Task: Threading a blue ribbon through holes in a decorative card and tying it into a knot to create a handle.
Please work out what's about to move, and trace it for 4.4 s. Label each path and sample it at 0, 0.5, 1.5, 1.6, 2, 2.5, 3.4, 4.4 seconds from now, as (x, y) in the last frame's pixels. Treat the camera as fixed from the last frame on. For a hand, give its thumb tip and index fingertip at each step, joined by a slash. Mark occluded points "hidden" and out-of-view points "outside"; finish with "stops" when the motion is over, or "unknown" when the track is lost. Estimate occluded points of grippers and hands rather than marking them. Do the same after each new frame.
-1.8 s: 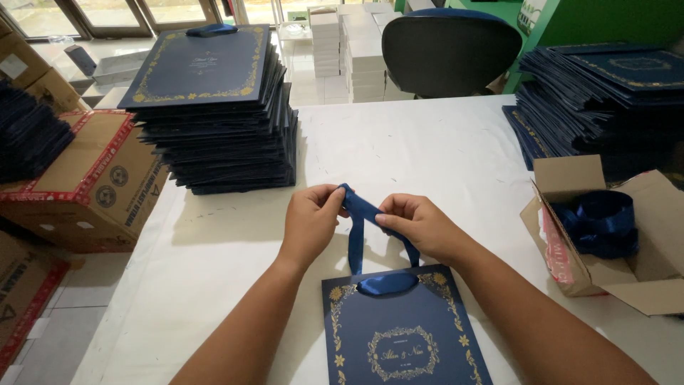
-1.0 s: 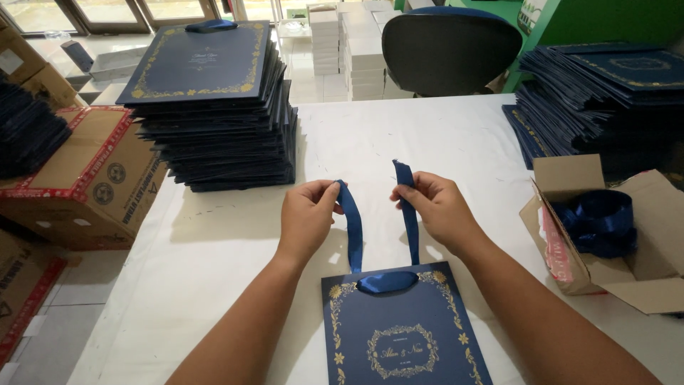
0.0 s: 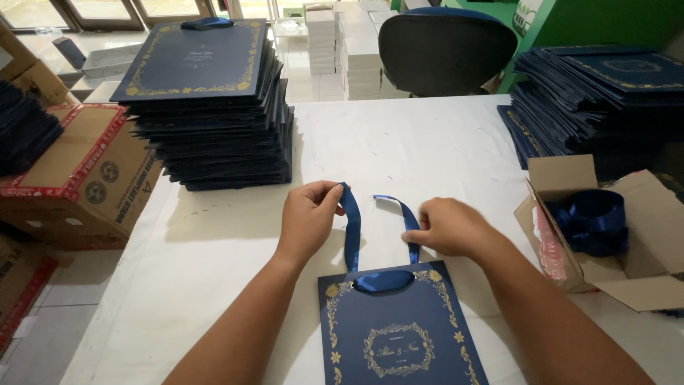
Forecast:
blue satin ribbon: (353, 219) (357, 214) (366, 205) (364, 206) (369, 213) (371, 214) (375, 215) (358, 212)
left hand: (341, 187)/(348, 187) (341, 187)/(349, 189) (354, 186)/(369, 190) (362, 194)/(364, 191) (362, 192)/(365, 195) (362, 194)/(368, 197) (370, 213)/(378, 200) (343, 188)/(353, 183)
right hand: (410, 238)/(428, 242) (379, 220)/(384, 225) (375, 206)/(375, 215) (372, 210)/(373, 217) (371, 213)/(370, 210) (366, 213)/(365, 216) (370, 213)/(373, 219) (369, 224)/(367, 224)

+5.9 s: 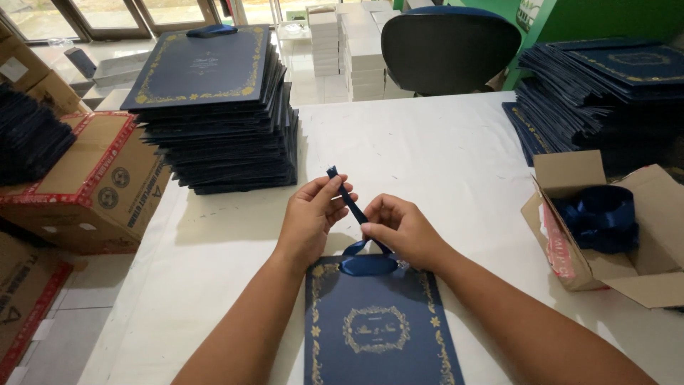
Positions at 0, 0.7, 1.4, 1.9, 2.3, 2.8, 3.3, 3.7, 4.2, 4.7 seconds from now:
navy paper bag with gold floral border: (375, 326) (372, 317) (373, 292) (374, 295) (362, 309) (364, 307) (364, 302) (364, 301) (369, 297) (368, 296)
blue satin ribbon: (359, 217) (356, 211) (373, 211) (367, 218) (361, 219) (368, 220) (369, 217) (374, 217) stops
left hand: (339, 179)/(347, 175) (330, 178)/(337, 176) (358, 204)/(334, 174) (355, 229)/(350, 180) (357, 224)/(346, 160) (364, 219)/(358, 154) (364, 217)/(354, 153) (365, 213)/(355, 153) (360, 200)/(352, 175) (376, 216)/(373, 208)
right hand: (360, 231)/(361, 221) (366, 218)/(358, 235) (370, 211)/(372, 210) (363, 220)/(366, 223) (364, 226)/(366, 233) (385, 221)/(373, 233) (374, 212)/(374, 229) (373, 213)/(364, 198) (379, 204)/(374, 200) (379, 213)/(378, 205)

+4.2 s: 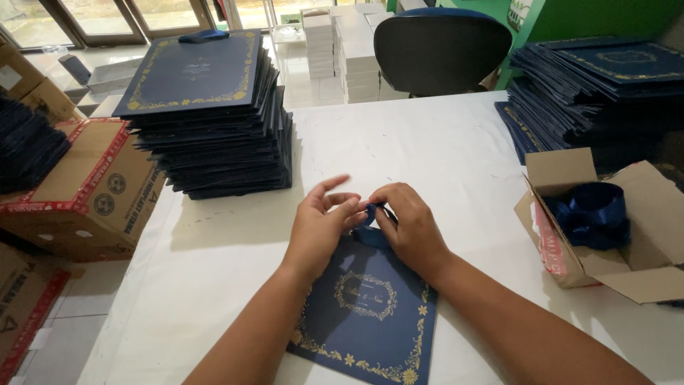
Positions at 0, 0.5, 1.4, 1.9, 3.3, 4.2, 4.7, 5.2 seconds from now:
navy paper bag with gold floral border: (366, 297) (364, 297) (358, 308) (359, 311) (356, 314) (358, 312) (422, 267) (446, 318)
blue satin ribbon: (371, 216) (371, 216) (361, 219) (367, 217) (377, 212) (385, 206) (446, 270) (436, 369)
left hand: (355, 201)/(346, 176) (371, 217)/(368, 209) (356, 207)/(361, 207) (361, 201)/(364, 188) (374, 219)/(377, 213) (360, 228)/(358, 228) (356, 304)/(365, 291) outside
right hand: (374, 204)/(369, 201) (374, 213)/(373, 206) (367, 219)/(367, 209) (371, 207)/(370, 204) (380, 205)/(385, 171) (395, 191)/(399, 182) (481, 164)/(534, 121) outside/(438, 327)

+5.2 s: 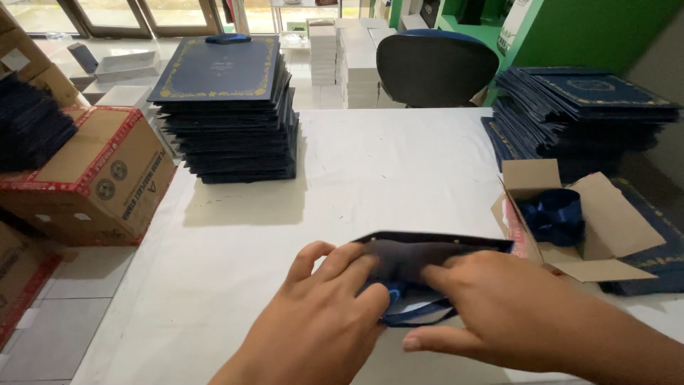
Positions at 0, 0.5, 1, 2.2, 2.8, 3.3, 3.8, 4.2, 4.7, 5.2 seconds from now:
navy paper bag with gold floral border: (422, 273) (392, 258) (393, 251) (385, 273) (380, 276) (371, 278) stops
blue satin ribbon: (411, 312) (407, 274) (399, 278) hidden hidden hidden hidden hidden hidden hidden
blue satin ribbon: hidden hidden hidden hidden (677, 110) (364, 250) (387, 207) (445, 191) (455, 204) (455, 211)
left hand: (376, 321)/(364, 317) (382, 309)/(344, 298) (358, 268)/(350, 271) (384, 263)/(375, 216) (374, 269)/(372, 219) (386, 254)/(400, 247) (365, 238)/(361, 243) (370, 233)/(363, 246) (367, 232)/(363, 238) (368, 232)/(358, 237)
right hand: (400, 340)/(415, 284) (441, 290)/(439, 254) (431, 294)/(446, 246) (488, 250)/(499, 217) outside (390, 262)/(373, 251) (390, 203)/(406, 168) (373, 227)/(377, 215) (367, 229)/(359, 215) (367, 241)/(360, 223)

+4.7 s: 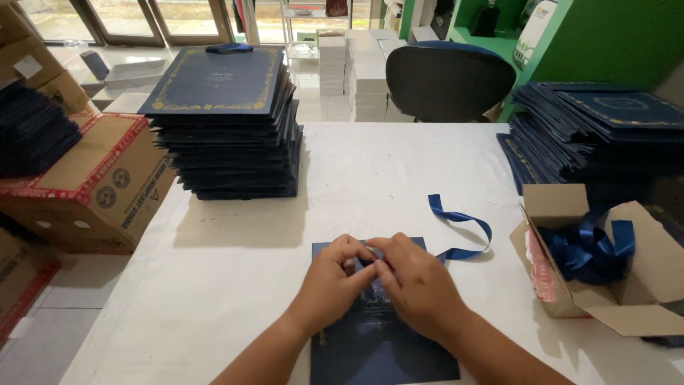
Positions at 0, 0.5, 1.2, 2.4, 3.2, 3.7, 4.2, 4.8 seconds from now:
blue satin ribbon: (481, 237) (481, 245) (476, 248) (476, 248) (479, 252) (475, 255) stops
left hand: (379, 264)/(374, 271) (380, 264)/(368, 270) (375, 251)/(369, 266) (374, 251)/(378, 245) (373, 257)/(377, 254) (373, 257)/(377, 259) (371, 260)/(377, 261) (365, 260)/(377, 259)
right hand: (379, 262)/(370, 244) (379, 274)/(371, 252) (378, 267)/(376, 252) (382, 256)/(380, 256) stops

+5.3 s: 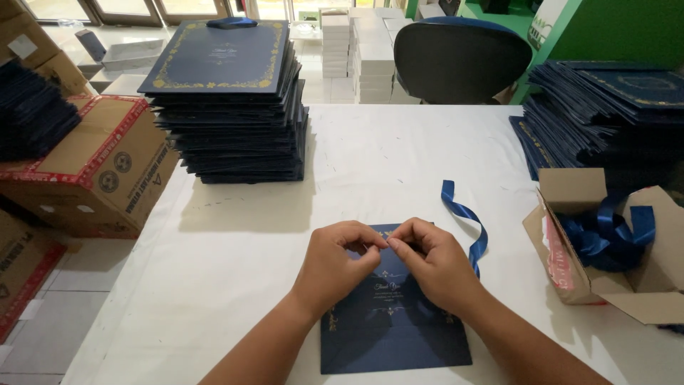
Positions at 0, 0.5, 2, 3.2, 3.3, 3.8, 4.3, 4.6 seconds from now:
navy paper bag with gold floral border: (391, 298) (391, 298) (382, 324) (395, 327) (394, 328) (394, 330) (398, 332) (393, 326)
left hand: (377, 247)/(387, 241) (379, 240)/(380, 252) (377, 274)/(369, 256) (392, 266)/(386, 261) (392, 267)/(385, 263) (384, 264)/(382, 264) (384, 266)/(377, 254) (364, 233)/(360, 224)
right hand: (392, 240)/(387, 243) (387, 249)/(382, 243) (394, 267)/(399, 270) (396, 267)/(404, 274) (395, 270)/(404, 274) (393, 275)/(402, 276) (389, 279)/(397, 277) (384, 300)/(409, 272)

